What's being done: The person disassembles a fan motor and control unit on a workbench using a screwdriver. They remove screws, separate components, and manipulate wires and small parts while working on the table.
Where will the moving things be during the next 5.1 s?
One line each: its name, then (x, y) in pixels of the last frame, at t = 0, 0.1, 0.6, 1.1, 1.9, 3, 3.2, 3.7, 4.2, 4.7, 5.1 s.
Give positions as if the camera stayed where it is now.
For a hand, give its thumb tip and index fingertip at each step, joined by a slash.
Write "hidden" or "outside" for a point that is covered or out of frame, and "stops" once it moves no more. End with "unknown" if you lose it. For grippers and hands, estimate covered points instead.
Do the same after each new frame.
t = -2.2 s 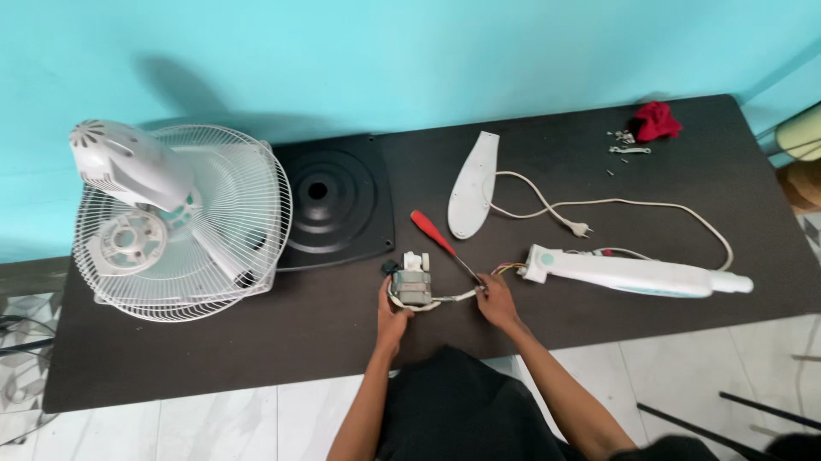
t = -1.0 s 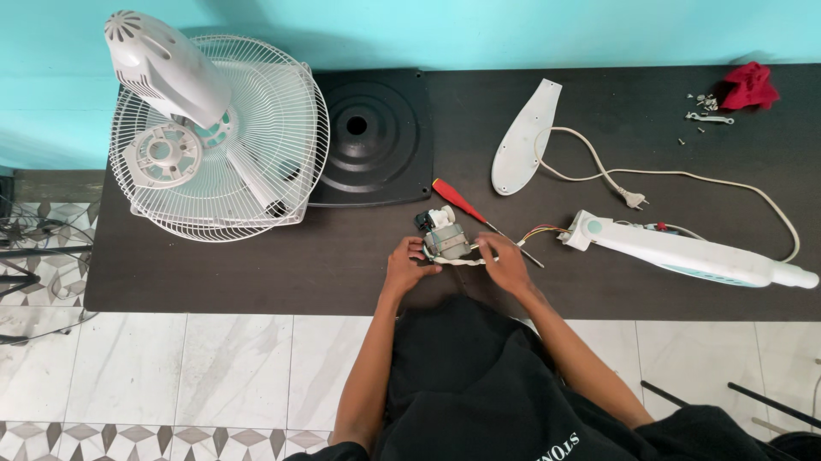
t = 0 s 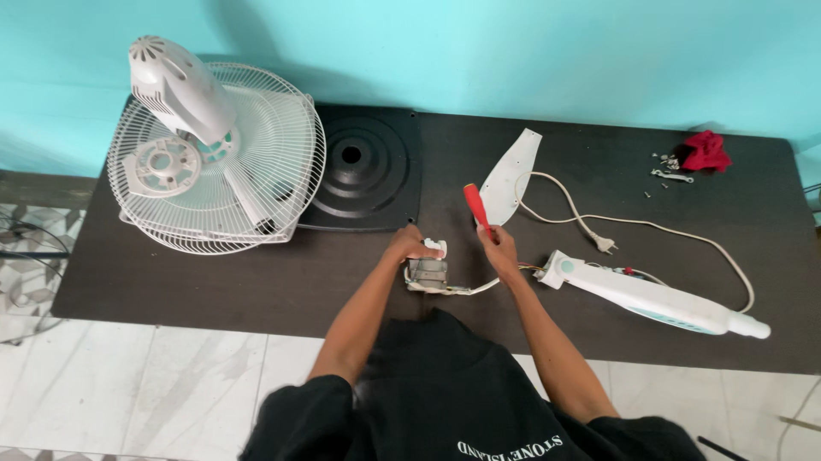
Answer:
metal fan motor with white gearbox: (427, 268) (427, 271) (439, 251) (442, 245) (438, 234) (431, 227) (434, 228) (443, 231) stops
red-handled screwdriver: (478, 211) (486, 210) (509, 203) (549, 220) (575, 238) (534, 212) (533, 206) (471, 207) (496, 189) (489, 195) (472, 208)
left hand: (440, 258)/(419, 247) (440, 261)/(419, 241) (450, 251)/(434, 226) (441, 262)/(438, 237) (443, 254)/(438, 217) (441, 246)/(426, 209) (441, 249)/(428, 211) (454, 254)/(447, 215) (455, 248)/(448, 210) (455, 252)/(448, 213) (452, 256)/(447, 217)
right hand: (482, 229)/(482, 233) (490, 229)/(488, 231) (505, 221)/(498, 218) (520, 229)/(543, 215) (543, 232)/(588, 223) (506, 214)/(547, 197) (504, 210)/(540, 193) (449, 226)/(461, 211) (473, 206)/(492, 182) (483, 200)/(490, 176) (491, 192)/(478, 212)

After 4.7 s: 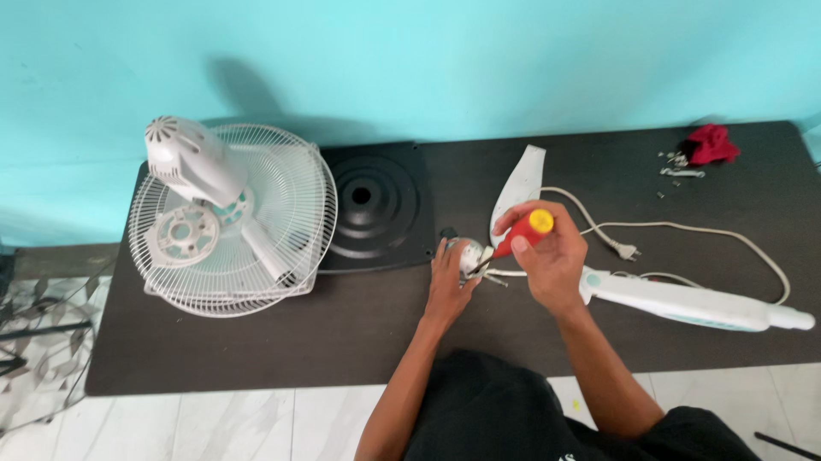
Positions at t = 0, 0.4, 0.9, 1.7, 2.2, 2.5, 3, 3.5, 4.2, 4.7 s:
red-handled screwdriver: (521, 236) (505, 253) (515, 244) (506, 233) (503, 230) (504, 226) (495, 230) (501, 226) (510, 223) (516, 224)
right hand: (513, 238)/(517, 214) (519, 229)/(507, 250) (510, 232)/(514, 255) (513, 235)/(520, 218) (516, 229)/(505, 222) (509, 234)/(509, 222) (484, 242)/(504, 214) (519, 226)/(509, 207) (515, 231)/(519, 210) (546, 235)/(535, 215)

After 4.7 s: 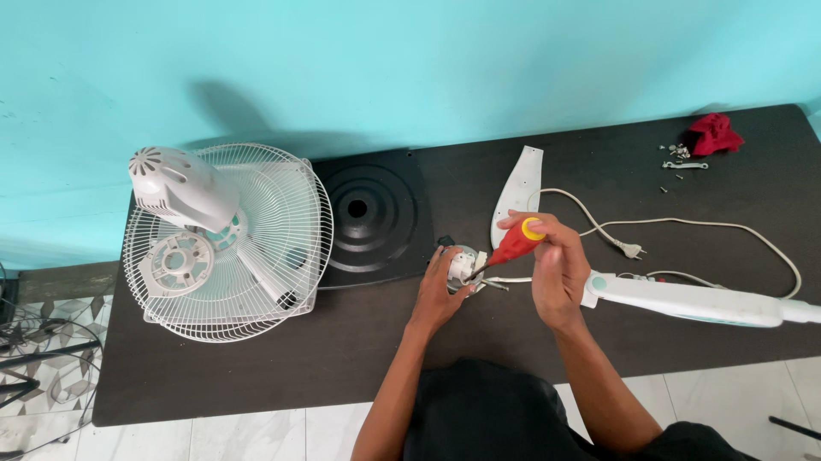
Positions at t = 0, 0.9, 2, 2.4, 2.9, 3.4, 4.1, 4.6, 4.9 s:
red-handled screwdriver: (516, 242) (517, 239) (515, 233) (523, 240) (525, 231) (530, 224) (512, 225) (561, 217) (487, 286)
right hand: (548, 253)/(534, 232) (522, 260)/(534, 230) (542, 249)/(537, 216) (553, 239)/(542, 209) (539, 242)/(543, 208) (486, 254)/(510, 213) (491, 254)/(486, 243) (516, 253)/(515, 237) (488, 281)/(494, 281)

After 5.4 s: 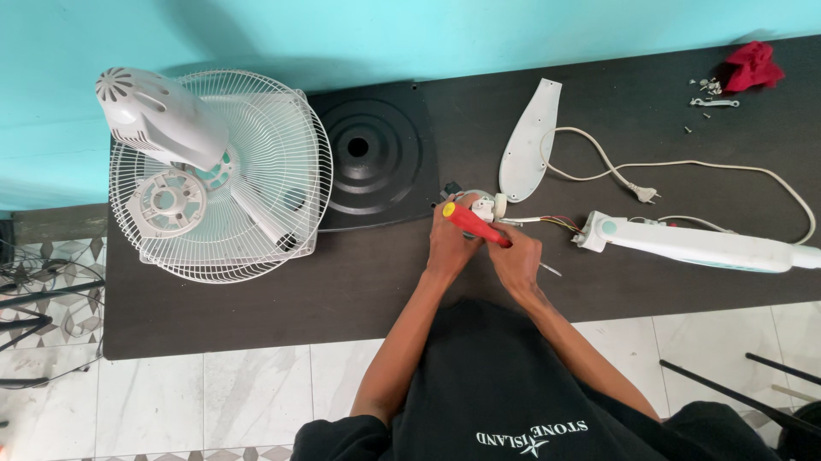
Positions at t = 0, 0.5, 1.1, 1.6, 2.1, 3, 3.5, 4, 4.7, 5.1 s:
metal fan motor with white gearbox: (477, 209) (479, 208) (513, 216) (486, 230) (499, 208) (487, 218) stops
red-handled screwdriver: (478, 227) (479, 232) (556, 190) (561, 204) (565, 207) (577, 186) (562, 194) (554, 206) stops
left hand: (489, 235)/(474, 198) (486, 225)/(472, 194) (512, 236)/(525, 202) (489, 242)/(509, 217) (554, 223)/(540, 208) (563, 180)/(560, 192) (552, 193)/(545, 209) (621, 187)/(612, 190) (626, 157)/(623, 158) (632, 144)/(634, 141)
right hand: (489, 233)/(494, 221) (491, 229)/(496, 223) (553, 213)/(553, 211) (558, 226)/(555, 226) (562, 229)/(562, 226) (632, 208)/(626, 203) (631, 198)/(631, 196) (645, 164)/(648, 159) (637, 149)/(636, 142) (646, 148)/(647, 141)

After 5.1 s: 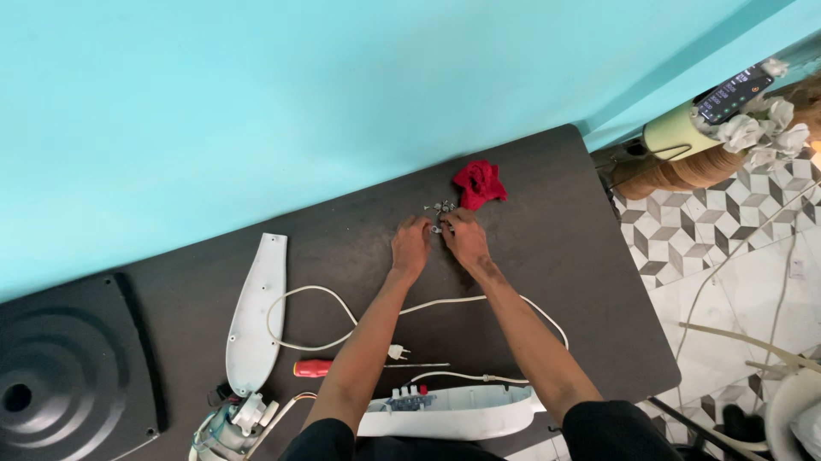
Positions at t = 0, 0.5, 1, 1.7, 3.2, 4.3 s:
metal fan motor with white gearbox: (237, 425) (237, 425) (237, 425) (237, 425) (226, 394) (185, 443)
red-handled screwdriver: (321, 368) (321, 368) (321, 368) (321, 368) (290, 360) (306, 441)
left hand: (426, 227)/(429, 222) (420, 284)/(419, 280) (364, 342)/(364, 335) (249, 445)/(249, 435) (251, 398)/(219, 375) outside/(174, 427)
right hand: (445, 227)/(445, 218) (543, 303)/(527, 292) outside unknown

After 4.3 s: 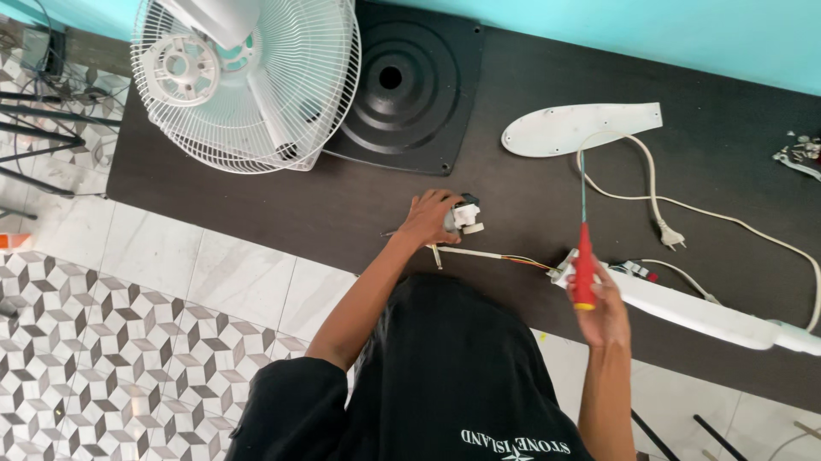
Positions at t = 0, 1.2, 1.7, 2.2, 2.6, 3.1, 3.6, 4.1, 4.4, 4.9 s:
metal fan motor with white gearbox: (455, 218) (447, 229) (454, 234) (455, 237) (453, 238) (449, 240) (450, 238) stops
red-handled screwdriver: (585, 266) (566, 277) (567, 271) (583, 260) (569, 260) (568, 254) (574, 258) (579, 250) (565, 249) (571, 244)
left hand: (455, 244)/(462, 200) (427, 244)/(461, 209) (437, 258)/(465, 212) (450, 263)/(468, 215) (454, 263)/(465, 220) (450, 260)/(460, 220) (451, 256)/(460, 218) (453, 254)/(461, 214) stops
right hand: (594, 285)/(588, 255) (570, 288)/(560, 268) (574, 283)/(562, 263) (605, 256)/(579, 248) (579, 275)/(562, 260) (575, 268)/(569, 242) (579, 269)/(567, 247) (584, 260)/(578, 244) (582, 246)/(574, 255) (590, 238)/(580, 252)

